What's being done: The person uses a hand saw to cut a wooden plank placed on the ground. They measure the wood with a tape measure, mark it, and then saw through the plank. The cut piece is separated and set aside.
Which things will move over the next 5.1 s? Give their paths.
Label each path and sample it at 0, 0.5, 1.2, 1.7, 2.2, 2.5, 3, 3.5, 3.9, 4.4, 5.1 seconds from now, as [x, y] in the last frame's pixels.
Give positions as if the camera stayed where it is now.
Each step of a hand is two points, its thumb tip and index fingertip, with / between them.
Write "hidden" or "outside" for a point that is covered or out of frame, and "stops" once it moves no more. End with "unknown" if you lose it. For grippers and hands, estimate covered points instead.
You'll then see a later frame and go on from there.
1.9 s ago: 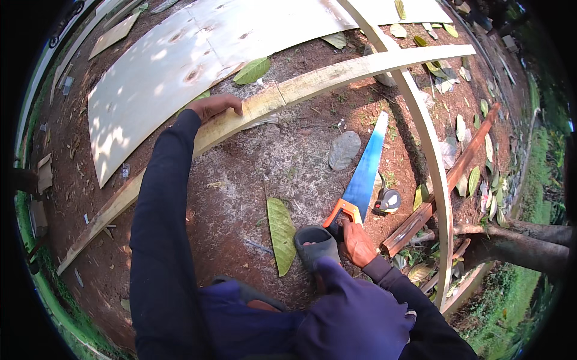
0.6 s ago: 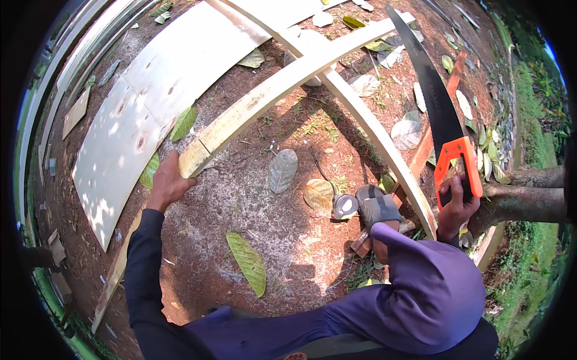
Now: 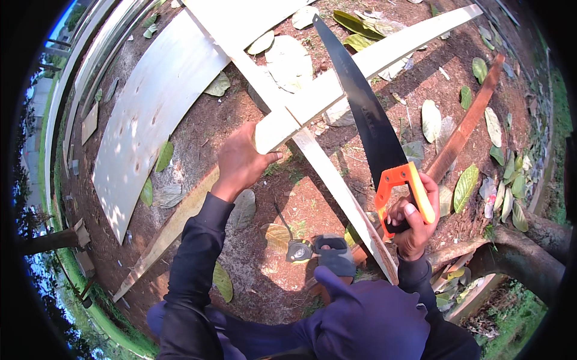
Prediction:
hand saw with orange handle: [380, 148] [358, 146] [340, 132] [364, 164] [369, 178] [340, 131] [356, 155] [364, 167] [348, 145] [363, 163] [419, 181]
long wooden plank with bark edge: [270, 133] [289, 131] [294, 129] [290, 130] [289, 132] [292, 128] [290, 130] [286, 130] [286, 128] [283, 130] [239, 171]
left hand: [282, 156]/[259, 132] [304, 143]/[274, 122] [282, 124]/[274, 138] [275, 129]/[269, 141] [272, 128]/[267, 140] [277, 125]/[272, 137] [275, 125]/[271, 137] [270, 124]/[267, 136] [270, 123]/[267, 136] [267, 123]/[264, 136] [273, 123]/[268, 136]
right hand: [410, 206]/[421, 175] [387, 189]/[390, 165] [357, 164]/[360, 142] [382, 197]/[384, 177] [392, 215]/[393, 197] [356, 159]/[358, 137] [373, 183]/[375, 162] [382, 200]/[384, 181] [364, 179]/[368, 158] [379, 196]/[381, 175] [407, 201]/[423, 181]

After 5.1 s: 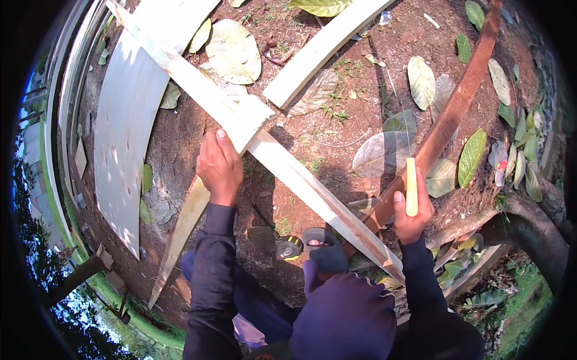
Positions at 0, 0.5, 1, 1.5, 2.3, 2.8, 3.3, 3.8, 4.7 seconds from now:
hand saw with orange handle: [410, 166] [354, 157] stops
long wooden plank with bark edge: [200, 191] [198, 199] [150, 310] stops
shorter pale wooden plank piece: [325, 45] [325, 45] [338, 16] [294, 120] [156, 327] [159, 321] [167, 314] [159, 292] [173, 243]
left hand: [222, 131]/[223, 144] [221, 157]/[199, 144] [117, 265]/[107, 259] [153, 237]/[144, 222] [177, 311]/[149, 290] [194, 287]/[178, 280] [190, 300]/[178, 290] [174, 293]/[161, 285] [170, 275]/[157, 266]
right hand: [395, 193]/[415, 166] [314, 103]/[334, 84] [309, 31]/[361, 33] [314, 41]/[324, 50] [168, 263]/[185, 261] [204, 246]/[233, 228] [216, 241]/[220, 231] [182, 239]/[189, 233] [226, 224]/[242, 215]

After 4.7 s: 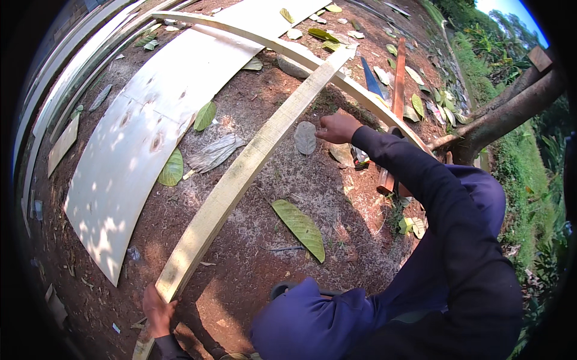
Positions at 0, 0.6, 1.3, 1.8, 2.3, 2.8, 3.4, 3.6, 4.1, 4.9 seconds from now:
long wooden plank with bark edge: [142, 346] [142, 346] [142, 346] [142, 346] [142, 346] [142, 346] [142, 346] [142, 346] [239, 186] [227, 179]
shorter pale wooden plank piece: [242, 171] [243, 171] [245, 163] [256, 146] [252, 150] [253, 154] [230, 169] [202, 147] [181, 147] [181, 147]
left hand: [177, 304]/[154, 286] [168, 311]/[153, 298] [157, 312]/[144, 293] [178, 308]/[146, 285] [144, 305]/[143, 313] [148, 305]/[151, 311] [131, 294]/[138, 300] [104, 306]/[112, 310] [184, 288]/[160, 278] [184, 285]/[166, 273]
right hand: [318, 132]/[327, 128] [338, 83]/[315, 63] [328, 82]/[315, 72] [344, 50]/[345, 47] [336, 50]/[337, 56] [336, 51]/[338, 53] [338, 37]/[338, 38] [308, 26]/[306, 26] [332, 57]/[336, 51] [359, 137]/[361, 129]

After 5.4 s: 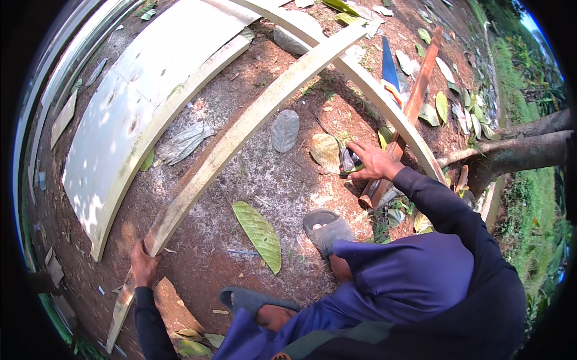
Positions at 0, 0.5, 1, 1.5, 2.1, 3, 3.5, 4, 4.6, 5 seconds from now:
black and green tape measure: [351, 161] [346, 161] [276, 185] [283, 226] [216, 270] [256, 193] [264, 170] [257, 169] [224, 171] [190, 209]
long wooden plank with bark edge: [216, 155] [212, 153] [197, 191] stops
left hand: [159, 256]/[144, 246] [191, 208]/[169, 197] [294, 210]/[264, 168] [305, 231]/[280, 209] [224, 261]/[221, 261] [264, 177]/[262, 177] [270, 153]/[266, 155] [260, 151]/[257, 152] [233, 145]/[222, 151] [206, 183]/[196, 191]
right hand: [355, 179]/[347, 142] [351, 175]/[337, 151] [278, 181]/[281, 176] [290, 217]/[293, 212] [391, 28]/[389, 29] [336, 60]/[329, 66] [337, 52]/[329, 58] [333, 54]/[328, 61] [388, 72]/[389, 75] [391, 98]/[391, 99]

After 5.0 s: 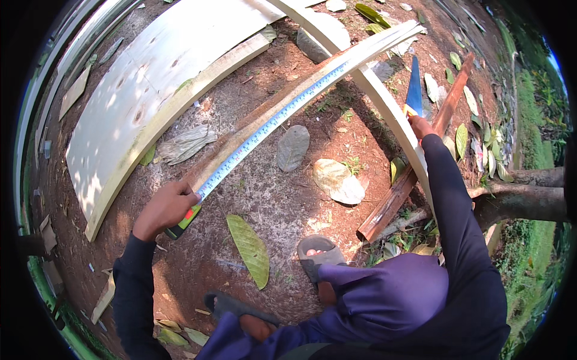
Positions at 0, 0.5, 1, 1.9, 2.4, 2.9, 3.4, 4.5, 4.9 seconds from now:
hand saw with orange handle: [414, 94] [423, 90] [329, 214] [282, 214] [282, 214] [282, 214] [282, 214] [352, 206] [480, 246]
black and green tape measure: [183, 220] [139, 252] [139, 256] [137, 255] [137, 254] [137, 254] [139, 254] [178, 244] [178, 244]
long wooden plank with bark edge: [225, 151] [225, 151] [225, 151] [225, 151] [225, 151] [225, 151] [225, 151] [150, 227] [169, 214]
left hand: [202, 195]/[192, 199] [158, 219]/[150, 222] [157, 223]/[148, 226] [156, 221]/[148, 221] [157, 220]/[147, 220] [159, 216]/[146, 225] [159, 215]/[148, 220] [163, 214]/[157, 216] [167, 210]/[168, 220]
right hand: [411, 127]/[412, 127] [431, 89]/[431, 91] [330, 237]/[343, 226] [282, 269]/[285, 251] [282, 269]/[285, 252] [281, 269]/[285, 251] [281, 269]/[284, 251] [376, 268]/[381, 261] [502, 307]/[505, 302]

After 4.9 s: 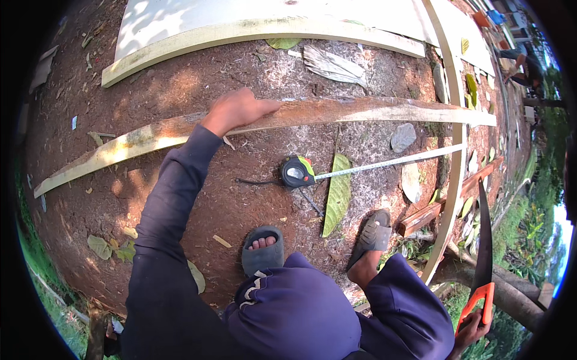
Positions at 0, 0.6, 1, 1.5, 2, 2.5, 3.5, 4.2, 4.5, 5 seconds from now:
hand saw with orange handle: [484, 261] [328, 137] [287, 164] [283, 157] [288, 176] [285, 137] [284, 137] [291, 152] [300, 122] [303, 169]
long wooden plank with bark edge: [288, 113] [276, 112] [268, 113] [271, 111] [272, 117] [273, 113] [270, 111] [272, 107] [275, 87] [268, 87]
left hand: [274, 107]/[251, 117] [267, 106]/[244, 120] [267, 104]/[243, 117] [270, 102]/[241, 115] [266, 107]/[242, 117] [262, 104]/[244, 111] [254, 96]/[244, 104] [259, 84]/[250, 98] [269, 69]/[258, 77] [249, 99]/[247, 83]
right hand: [481, 308]/[483, 306] [332, 197]/[345, 169] [289, 222]/[302, 193] [290, 224]/[301, 191] [292, 226]/[302, 193] [286, 205]/[298, 170] [287, 195]/[297, 163] [297, 207]/[306, 173] [307, 176]/[314, 143] [310, 229]/[317, 197]

